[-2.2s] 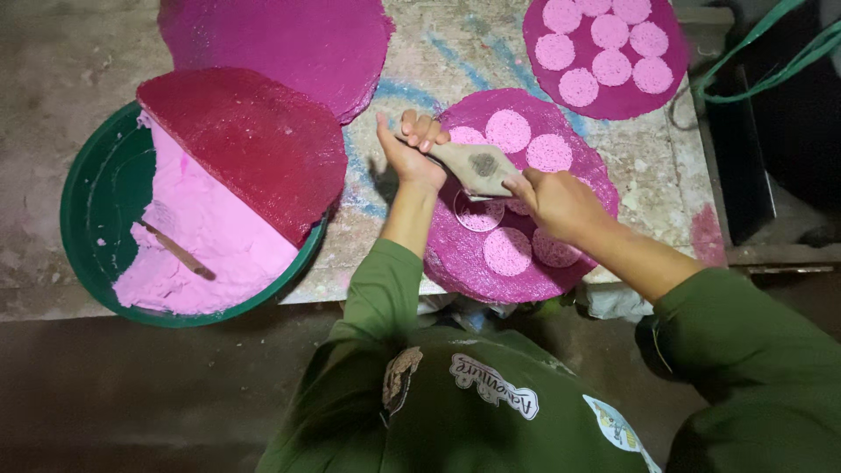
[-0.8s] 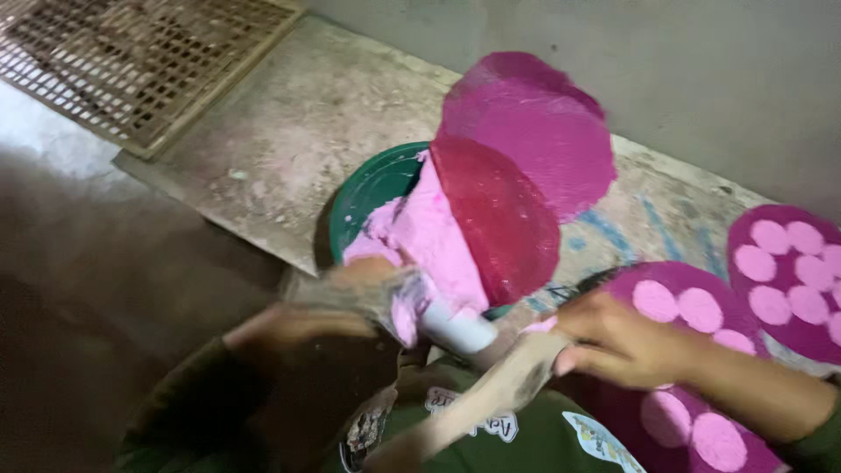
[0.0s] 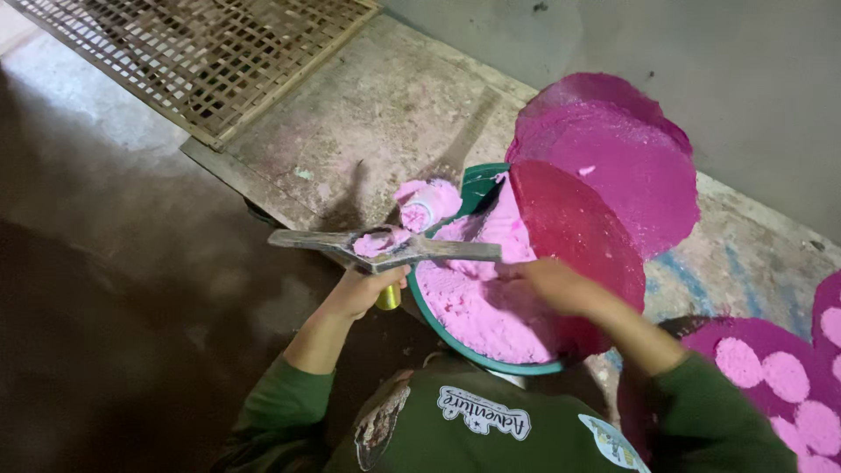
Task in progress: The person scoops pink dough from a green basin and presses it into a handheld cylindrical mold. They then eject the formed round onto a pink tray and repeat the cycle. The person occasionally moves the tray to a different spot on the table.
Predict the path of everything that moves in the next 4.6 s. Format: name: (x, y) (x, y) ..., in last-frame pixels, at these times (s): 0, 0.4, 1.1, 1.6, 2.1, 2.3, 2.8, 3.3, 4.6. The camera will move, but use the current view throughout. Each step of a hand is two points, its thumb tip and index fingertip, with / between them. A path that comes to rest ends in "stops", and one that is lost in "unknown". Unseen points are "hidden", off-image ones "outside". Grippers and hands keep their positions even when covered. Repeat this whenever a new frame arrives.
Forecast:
wooden dough press with brass cylinder: (392, 243) (424, 247) (442, 222) (478, 213) (474, 222) (488, 236) (455, 217) (452, 196) (382, 161)
flat wooden spatula: hidden (554, 227) (581, 219) (544, 224) (558, 260) (517, 259) (462, 202) (503, 234) (481, 272)
left hand: (405, 272)/(405, 266) (426, 285)/(427, 274) (457, 246)/(454, 212) (498, 237)/(468, 173) (479, 250)/(461, 187) (494, 247)/(503, 209) (468, 231)/(460, 209) (462, 211)/(437, 170) (407, 196)/(404, 199)
right hand: (511, 292)/(503, 277) (600, 262)/(585, 227) (606, 260)/(588, 243) (566, 265)/(559, 229) (595, 270)/(574, 243) (539, 275)/(526, 245) (519, 268)/(492, 218) (536, 276)/(524, 244) (524, 293)/(504, 239)

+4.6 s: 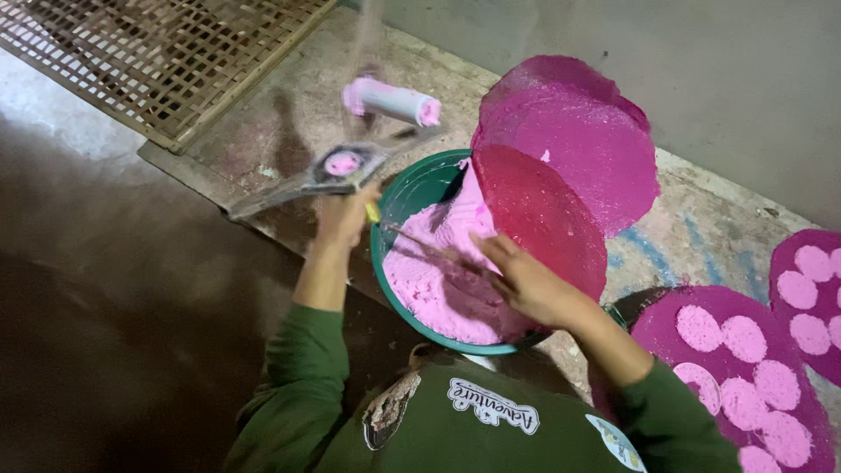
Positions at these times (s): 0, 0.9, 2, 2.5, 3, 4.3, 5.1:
wooden dough press with brass cylinder: (347, 155) (709, 383) (720, 402) (724, 400) (769, 439) outside outside
flat wooden spatula: (444, 256) (428, 260) stops
white ring mold: (695, 390) (695, 390) (695, 390) (695, 390) (695, 390) (681, 395) (649, 343)
left hand: (375, 188)/(373, 192) (656, 400)/(703, 362) (671, 275)/(679, 297) (649, 316)/(657, 335) (626, 392)/(648, 383) (623, 404)/(664, 346) (610, 349)/(636, 306)
right hand: (492, 275)/(468, 223) (729, 426)/(819, 403) (744, 448)/(718, 472) (756, 454)/(719, 448) outside/(749, 455) outside outside

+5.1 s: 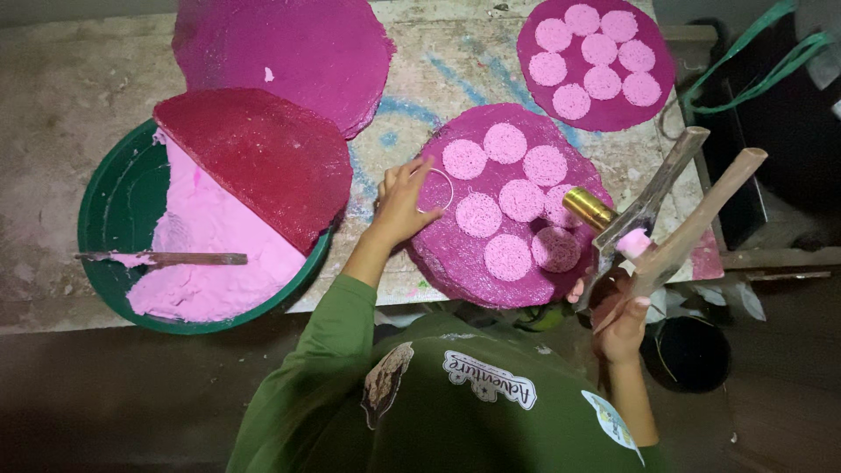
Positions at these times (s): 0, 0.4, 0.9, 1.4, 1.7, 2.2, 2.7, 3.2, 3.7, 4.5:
wooden dough press with brass cylinder: (641, 244) (640, 252) (657, 263) (659, 251) (643, 231) (624, 247) (627, 251) (495, 227) (456, 199) (454, 192)
white ring mold: (432, 192) (426, 186) (426, 188) (433, 198) (433, 198) (440, 222) (446, 221) (444, 224) stops
left hand: (442, 209)/(437, 160) (469, 186)/(472, 185) (469, 198)/(470, 195) (418, 212)/(417, 195) (440, 233)/(429, 213) (456, 254)/(429, 193) (461, 250)/(435, 186) (390, 130)/(443, 129) (351, 137)/(378, 151) (361, 125)/(380, 144)
right hand: (651, 296)/(613, 273) (646, 312)/(601, 270) (662, 323)/(616, 276) (666, 309)/(615, 274) (654, 288)/(603, 254) (628, 311)/(598, 276) (631, 315)/(602, 281) (542, 238)/(525, 276) (485, 215)/(507, 250) (477, 210)/(498, 229)

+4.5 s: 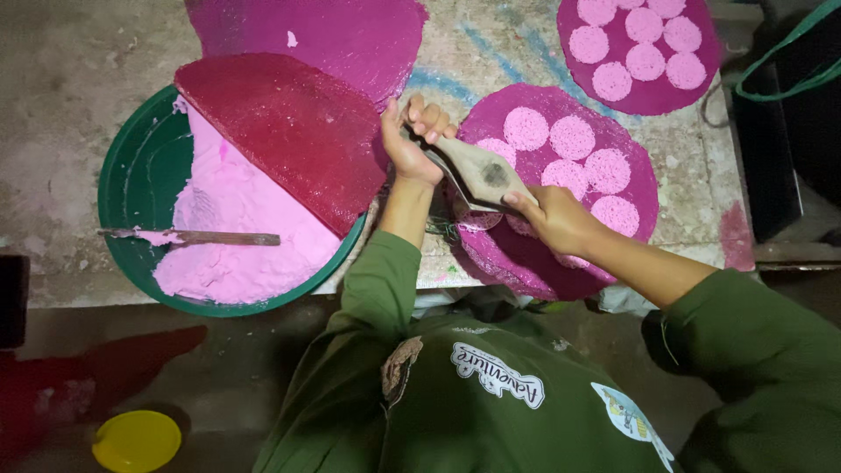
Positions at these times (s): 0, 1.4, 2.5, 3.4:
wooden dough press with brass cylinder: (486, 176) (592, 189) (640, 217) (636, 203)
white ring mold: (473, 210) (477, 204) (472, 202) (456, 190)
left hand: (391, 101)/(411, 122) (466, 231)/(452, 214) (459, 209)/(452, 206) (472, 226)/(436, 162)
right hand: (509, 196)/(527, 215) (607, 237)/(570, 227) (645, 270)/(603, 244) (639, 246)/(597, 241)

